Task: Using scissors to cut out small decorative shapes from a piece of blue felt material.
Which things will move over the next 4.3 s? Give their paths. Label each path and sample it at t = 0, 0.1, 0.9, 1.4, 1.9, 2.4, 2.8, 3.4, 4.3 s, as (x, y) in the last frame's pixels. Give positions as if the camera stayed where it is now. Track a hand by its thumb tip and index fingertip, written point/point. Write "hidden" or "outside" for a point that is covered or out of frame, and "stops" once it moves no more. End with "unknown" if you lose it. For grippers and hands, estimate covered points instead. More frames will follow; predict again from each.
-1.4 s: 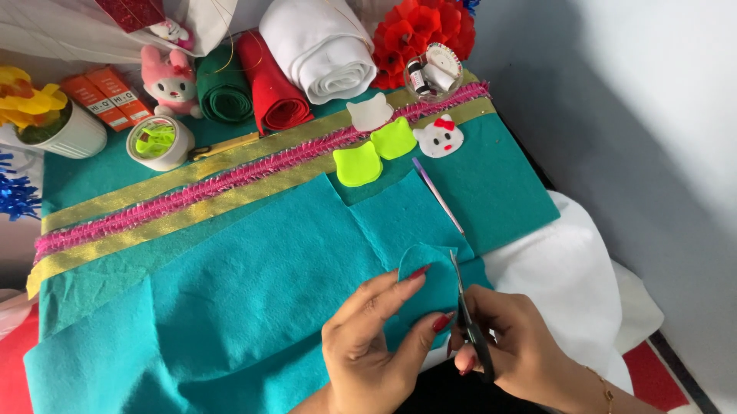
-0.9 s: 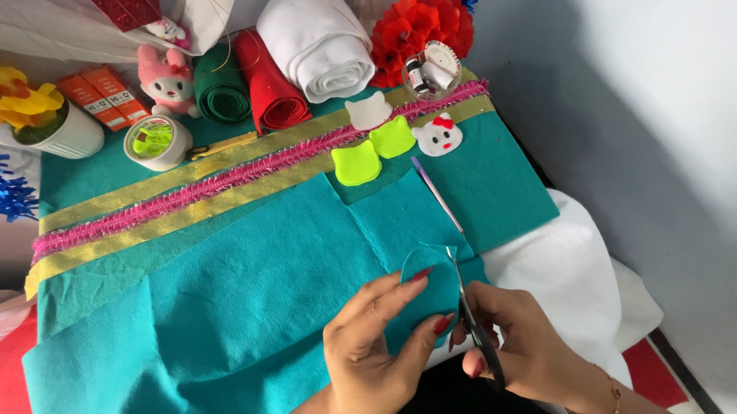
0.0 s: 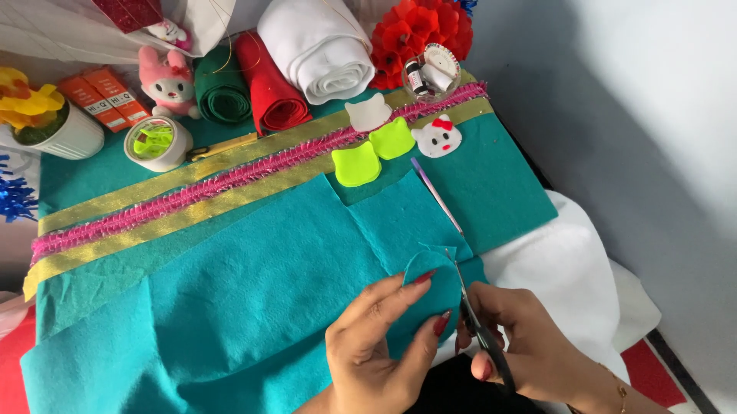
left hand: (439, 320)/(423, 285) (442, 321)/(423, 285) (433, 310)/(416, 289) (436, 309)/(427, 293) (439, 312)/(424, 293) (444, 316)/(432, 297) (436, 312)/(425, 296) (441, 312)/(433, 301) (438, 313)/(404, 284)
right hand: (478, 357)/(460, 342) (479, 358)/(460, 341) (481, 361)/(459, 339) (479, 363)/(441, 337) (474, 365)/(455, 347) (485, 372)/(438, 333) (470, 372)/(461, 346) (477, 368)/(459, 345) (503, 366)/(434, 327)

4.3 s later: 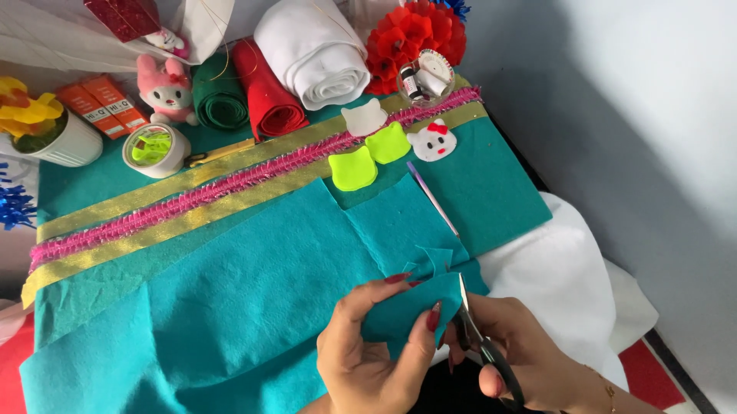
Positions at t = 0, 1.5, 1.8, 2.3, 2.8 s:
black-handled scissors: (476, 335) (461, 339) (460, 339) (463, 339) (458, 334)
small blue felt piece: (412, 308) (403, 291) stops
right hand: (497, 365)/(430, 328) (467, 378)/(435, 346) (469, 380)/(431, 339) (476, 378)/(430, 337) (451, 372)/(442, 347)

